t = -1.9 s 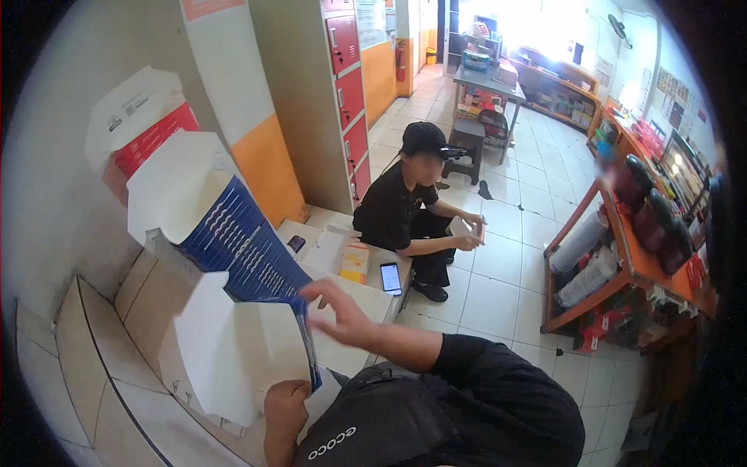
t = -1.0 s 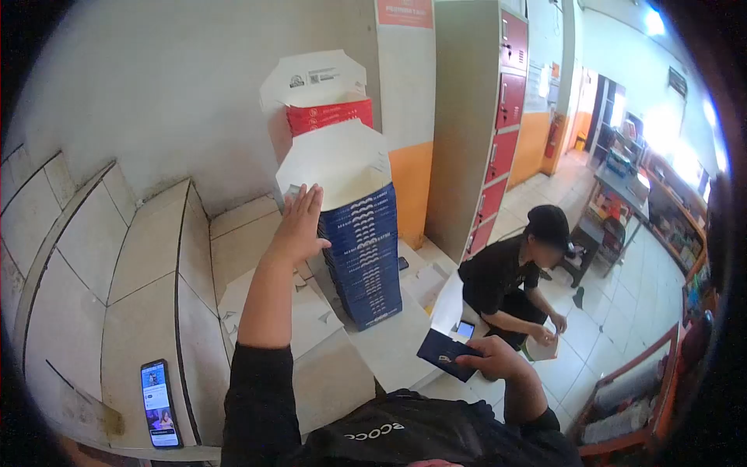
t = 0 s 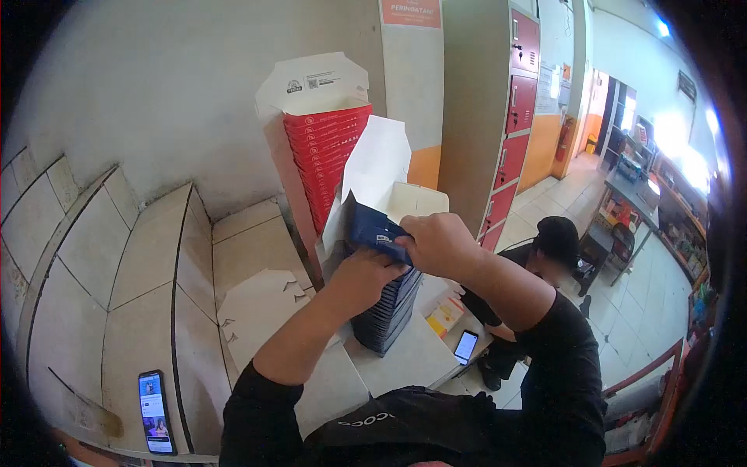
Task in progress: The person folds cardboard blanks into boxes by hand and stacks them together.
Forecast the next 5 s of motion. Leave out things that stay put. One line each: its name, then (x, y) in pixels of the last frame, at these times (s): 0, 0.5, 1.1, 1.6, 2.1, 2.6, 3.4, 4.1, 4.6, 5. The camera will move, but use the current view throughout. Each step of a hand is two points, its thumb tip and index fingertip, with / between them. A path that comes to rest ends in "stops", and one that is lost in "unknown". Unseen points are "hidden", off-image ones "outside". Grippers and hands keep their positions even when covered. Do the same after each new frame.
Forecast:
blue cardboard food box: (391, 210) (384, 217) (392, 222) (384, 227) (376, 223) (370, 207) (347, 191) stops
stack of nested blue boxes: (385, 306) (389, 309) (392, 303) (392, 294) (390, 288) (379, 265) (358, 249) (357, 254) (362, 251) (362, 251)
left hand: (388, 273)/(399, 269) (399, 279)/(407, 270) (383, 276)/(389, 269) (378, 272)/(380, 269) (411, 268)/(396, 266) (364, 243)/(354, 236) (403, 208)/(389, 177) (405, 210)/(398, 183) (300, 376)/(293, 334) (291, 363)/(295, 349)
right hand: (402, 242)/(413, 237) (406, 264)/(405, 251) (410, 269)/(410, 265) (406, 192)/(391, 181) (431, 266)/(424, 271) (393, 309)/(372, 315) (386, 324)/(374, 339) (400, 332)/(389, 347) (420, 344)/(407, 358) (416, 340)/(402, 354)

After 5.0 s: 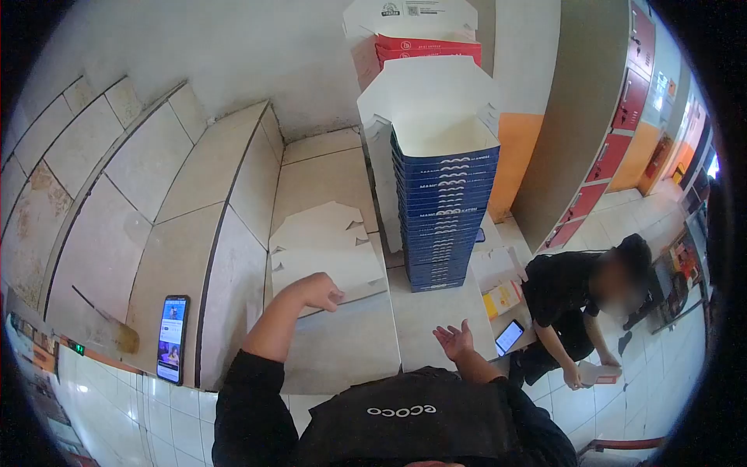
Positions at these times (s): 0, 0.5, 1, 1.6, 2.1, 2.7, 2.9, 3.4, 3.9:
bunch of flat blue and orange box blanks: (327, 255) (325, 256) (324, 257) (277, 233) (283, 265) (342, 261) (398, 296) (400, 310) (389, 309)
left hand: (331, 311)/(341, 295) (329, 300)/(337, 291) (328, 296)/(335, 286) (266, 274)/(262, 273) (268, 345)/(284, 311) (419, 313)/(415, 286) (429, 310)/(423, 283) (418, 318)/(411, 294) (405, 326)/(398, 299)
right hand: (467, 319)/(447, 327) (466, 321)/(446, 329) (465, 323)/(445, 331) (446, 306)/(436, 306) (303, 357)/(307, 296) (396, 306)/(443, 238) (454, 306)/(445, 273) (459, 323)/(454, 306) (470, 323)/(461, 311)

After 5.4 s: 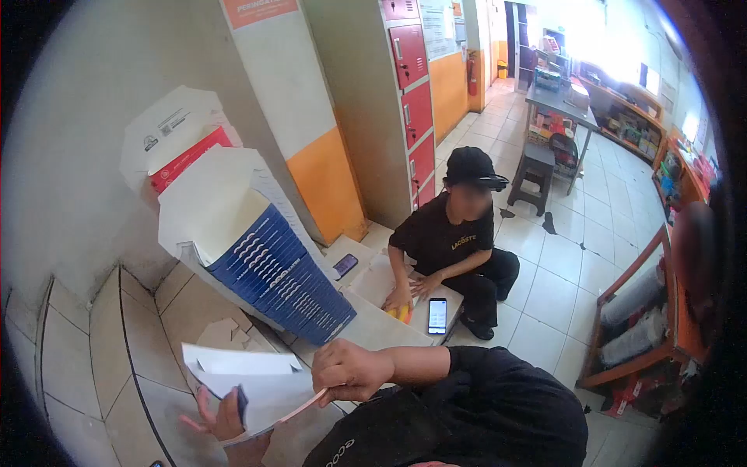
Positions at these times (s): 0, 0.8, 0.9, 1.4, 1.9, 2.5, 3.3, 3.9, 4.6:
bunch of flat blue and orange box blanks: (257, 391) (258, 381) (272, 384) (258, 399) (254, 359) (223, 361) (203, 356) (193, 359) (205, 378)
left hand: (276, 411)/(232, 391) (281, 438)/(246, 415) (288, 432)/(249, 409) (256, 395)/(200, 404) (286, 404)/(270, 394) (266, 408)/(231, 394) (271, 417)/(247, 396) (271, 422)/(256, 405) (261, 409)/(262, 385)
right hand: (324, 401)/(325, 390) (303, 394)/(293, 334) (309, 396)/(290, 340) (299, 410)/(270, 387) (293, 379)/(289, 350) (291, 391)/(282, 360) (271, 384)/(253, 344) (297, 411)/(280, 347) (302, 412)/(287, 361)

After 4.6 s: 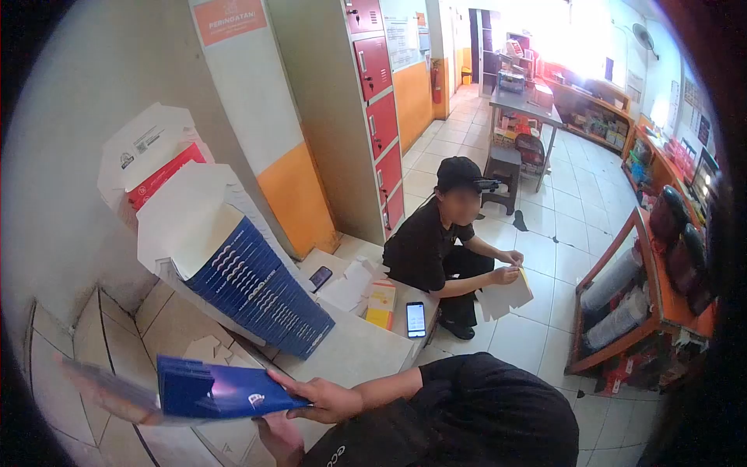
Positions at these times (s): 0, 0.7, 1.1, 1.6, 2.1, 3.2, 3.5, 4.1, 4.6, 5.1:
bunch of flat blue and orange box blanks: (193, 391) (187, 428) (134, 371) (114, 420) (202, 399) (200, 442) stops
blue cardboard food box: hidden hidden hidden hidden hidden (219, 386) (190, 390) (217, 404) (226, 403) (271, 419)
left hand: (251, 419)/(250, 396) (211, 451)/(201, 427) (170, 463)/(161, 438) outside (262, 410)/(255, 409) (214, 392)/(216, 397) (261, 423)/(251, 415) (251, 413)/(237, 402) (269, 418)/(261, 404) (324, 443)/(323, 429)
right hand: (292, 416)/(272, 366) (371, 313)/(369, 301) (351, 387)/(339, 367) (351, 411)/(337, 397) (349, 409)/(339, 402) (341, 404)/(325, 393) (274, 429)/(246, 390) (291, 399)/(274, 397) (269, 408)/(251, 396) (293, 426)/(286, 427)

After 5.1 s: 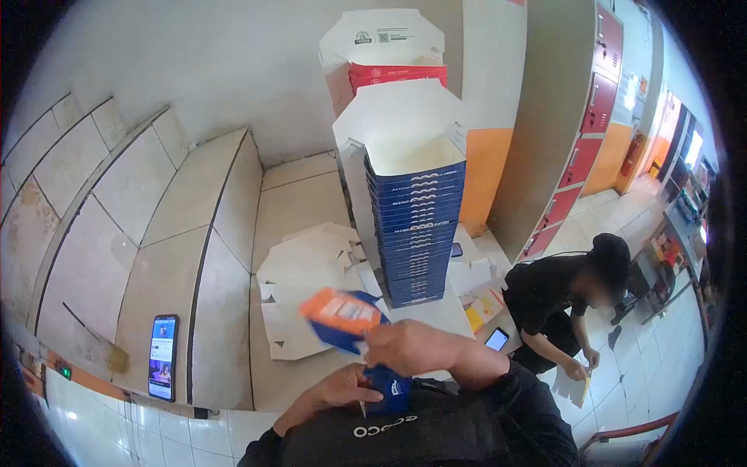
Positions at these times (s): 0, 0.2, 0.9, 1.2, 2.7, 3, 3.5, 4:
blue cardboard food box: (362, 344) (377, 346) (270, 315) (288, 328) (348, 353) (348, 349) (287, 278) (411, 105)
left hand: (382, 395)/(389, 382) (344, 413)/(368, 389) (301, 355)/(293, 332) (303, 328)/(299, 319) (350, 378)/(349, 374) (350, 382)/(350, 371) (296, 343)/(296, 339) (363, 177)/(378, 158)
right hand: (383, 366)/(377, 363) (406, 359)/(397, 355) (330, 353)/(332, 303) (362, 319)/(367, 310) (332, 345)/(328, 335) (349, 363)/(345, 363) (331, 342)/(331, 336) (419, 130)/(427, 110)

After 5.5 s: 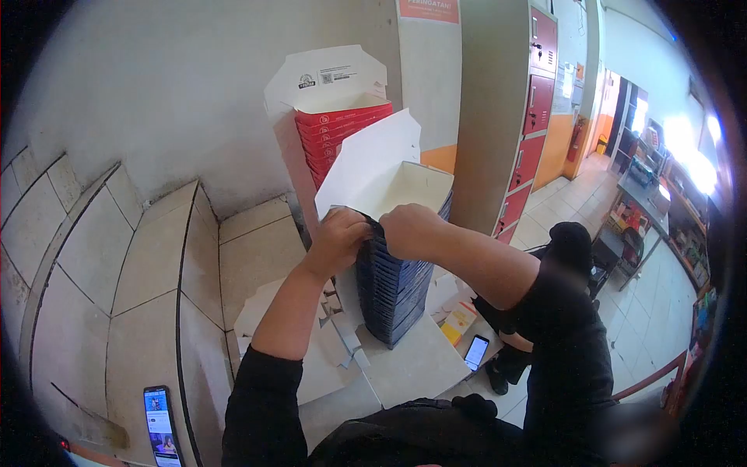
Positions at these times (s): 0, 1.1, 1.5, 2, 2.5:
blue cardboard food box: (394, 196) (378, 201) (387, 199) (379, 200) (379, 200)
flat blue and white box blank: (317, 350) (317, 350) (317, 350) (296, 342) (323, 352)
left hand: (361, 238)/(368, 233) (352, 234)/(353, 227) (376, 240)/(368, 216) (327, 392)/(319, 370) (309, 368)/(318, 361)
right hand: (390, 241)/(397, 237) (419, 180)/(408, 172) (439, 170)/(441, 169) (408, 313)/(405, 309) (359, 386)/(356, 383)

